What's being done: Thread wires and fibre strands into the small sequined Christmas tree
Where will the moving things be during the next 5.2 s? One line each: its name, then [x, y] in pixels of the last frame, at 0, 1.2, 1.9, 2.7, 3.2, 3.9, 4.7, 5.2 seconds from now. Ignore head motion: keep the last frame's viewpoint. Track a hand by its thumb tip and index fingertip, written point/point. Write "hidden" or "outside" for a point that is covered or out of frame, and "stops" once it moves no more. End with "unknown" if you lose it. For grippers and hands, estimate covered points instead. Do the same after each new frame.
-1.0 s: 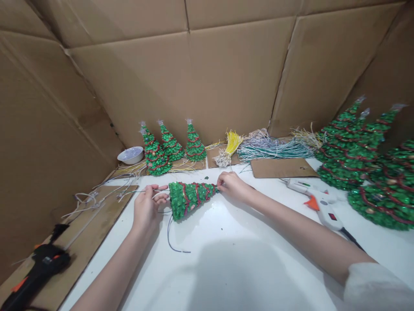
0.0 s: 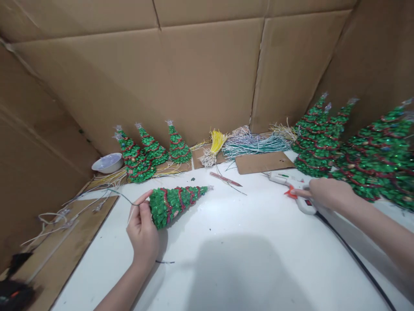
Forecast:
white hot glue gun with orange trigger: [297, 189] [228, 190] [220, 213] stops
left hand: [145, 203]/[152, 194] [154, 204]/[146, 189] [153, 203]/[151, 187] stops
right hand: [292, 187]/[318, 196] [229, 200]/[226, 201] [233, 214]/[223, 213] [233, 209]/[228, 214] [233, 209]/[229, 214] [235, 208]/[231, 214] stops

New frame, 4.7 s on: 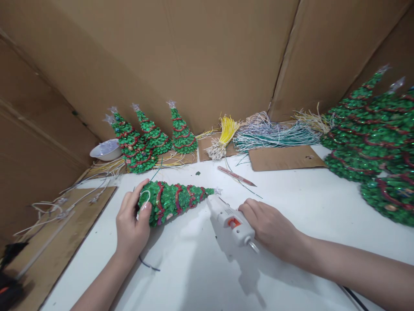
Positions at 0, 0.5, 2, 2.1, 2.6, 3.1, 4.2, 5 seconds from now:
small green Christmas tree with red garland and wires: [173, 200] [173, 201] [174, 200] [173, 200] [173, 202] [175, 210] [171, 212] [172, 214]
white hot glue gun with orange trigger: [232, 221] [233, 222] [235, 224] [235, 223] [288, 176] hidden [312, 191] [312, 191]
left hand: [149, 200]/[148, 181] [149, 200]/[148, 181] [149, 200]/[149, 181] [148, 200]/[149, 181] [146, 200]/[150, 181] [147, 203]/[157, 183] [145, 186]/[152, 181] [153, 188]/[155, 187]
right hand: [248, 214]/[243, 219] [250, 214]/[244, 220] [252, 219]/[243, 221] [253, 217]/[243, 220] [285, 183]/[295, 202] unknown

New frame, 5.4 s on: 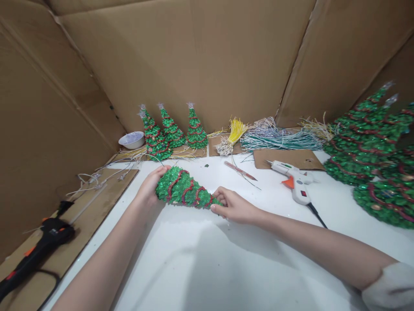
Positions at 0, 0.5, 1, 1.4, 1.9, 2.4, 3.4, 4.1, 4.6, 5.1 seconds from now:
small green Christmas tree with red garland and wires: [184, 191] [184, 191] [184, 192] [184, 189] [187, 184] [221, 168] [217, 172] stops
long thin metal blade: [241, 171] [241, 171] [241, 171] [241, 171] [241, 171] [241, 171] [243, 173] [265, 121] [261, 159] [253, 176]
left hand: [171, 171]/[172, 170] [172, 170]/[173, 170] [172, 168]/[171, 171] [167, 167]/[170, 168] [161, 165]/[165, 166] [193, 182]/[198, 186] [202, 173]/[201, 174] [217, 185]/[207, 168] stops
right hand: [211, 208]/[215, 202] [210, 208]/[214, 202] [210, 210]/[215, 203] [213, 208]/[212, 198] [216, 187]/[216, 179] [225, 129]/[225, 135] [236, 164]/[240, 165] [259, 129]/[256, 130] [238, 159]/[235, 149] [230, 166]/[224, 164]

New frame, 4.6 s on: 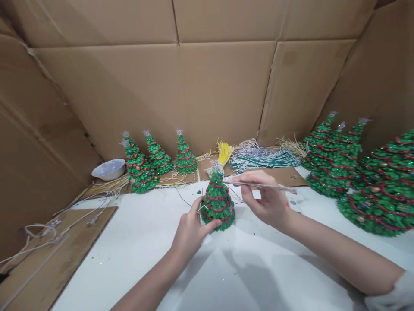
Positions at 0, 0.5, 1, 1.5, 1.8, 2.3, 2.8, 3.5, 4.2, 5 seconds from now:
long thin metal blade: [262, 186] [252, 204] [252, 211] [255, 205] [255, 202] [255, 195] [256, 191] [257, 198] [254, 214] [252, 216]
right hand: [242, 190]/[240, 182] [235, 198]/[229, 198] [235, 203]/[224, 198] [235, 199]/[227, 199] [236, 197]/[227, 198] [236, 194]/[227, 196] [238, 191]/[230, 189] [238, 195]/[232, 192] [236, 204]/[227, 198] [233, 208]/[224, 201]

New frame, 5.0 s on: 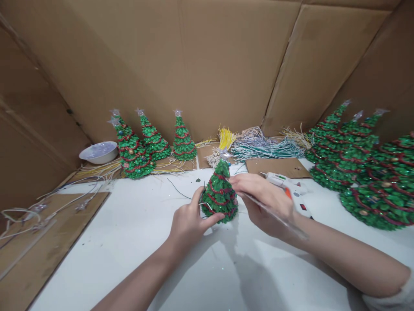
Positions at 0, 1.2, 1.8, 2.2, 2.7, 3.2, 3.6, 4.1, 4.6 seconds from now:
long thin metal blade: [269, 211] [282, 196] [280, 195] [280, 213] [268, 199] [265, 194] [271, 202] stops
left hand: [222, 212]/[203, 189] [222, 213]/[204, 189] [223, 214]/[204, 189] [224, 216]/[206, 192] [181, 182]/[181, 185] [233, 193]/[220, 169] [231, 192]/[215, 177] stops
right hand: [239, 199]/[230, 192] [248, 188]/[245, 184] [245, 185]/[237, 182] [249, 198]/[243, 196] [242, 188]/[231, 178] [233, 182]/[230, 176] [234, 184]/[230, 186] [232, 186]/[226, 187] [234, 185]/[232, 187]

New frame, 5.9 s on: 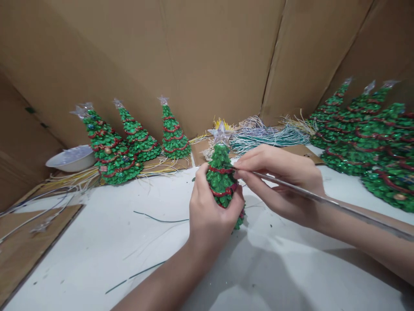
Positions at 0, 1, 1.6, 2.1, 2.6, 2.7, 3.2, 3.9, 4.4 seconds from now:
long thin metal blade: [317, 198] [316, 200] [311, 197] [311, 198] [309, 194] [308, 193] [310, 199] stops

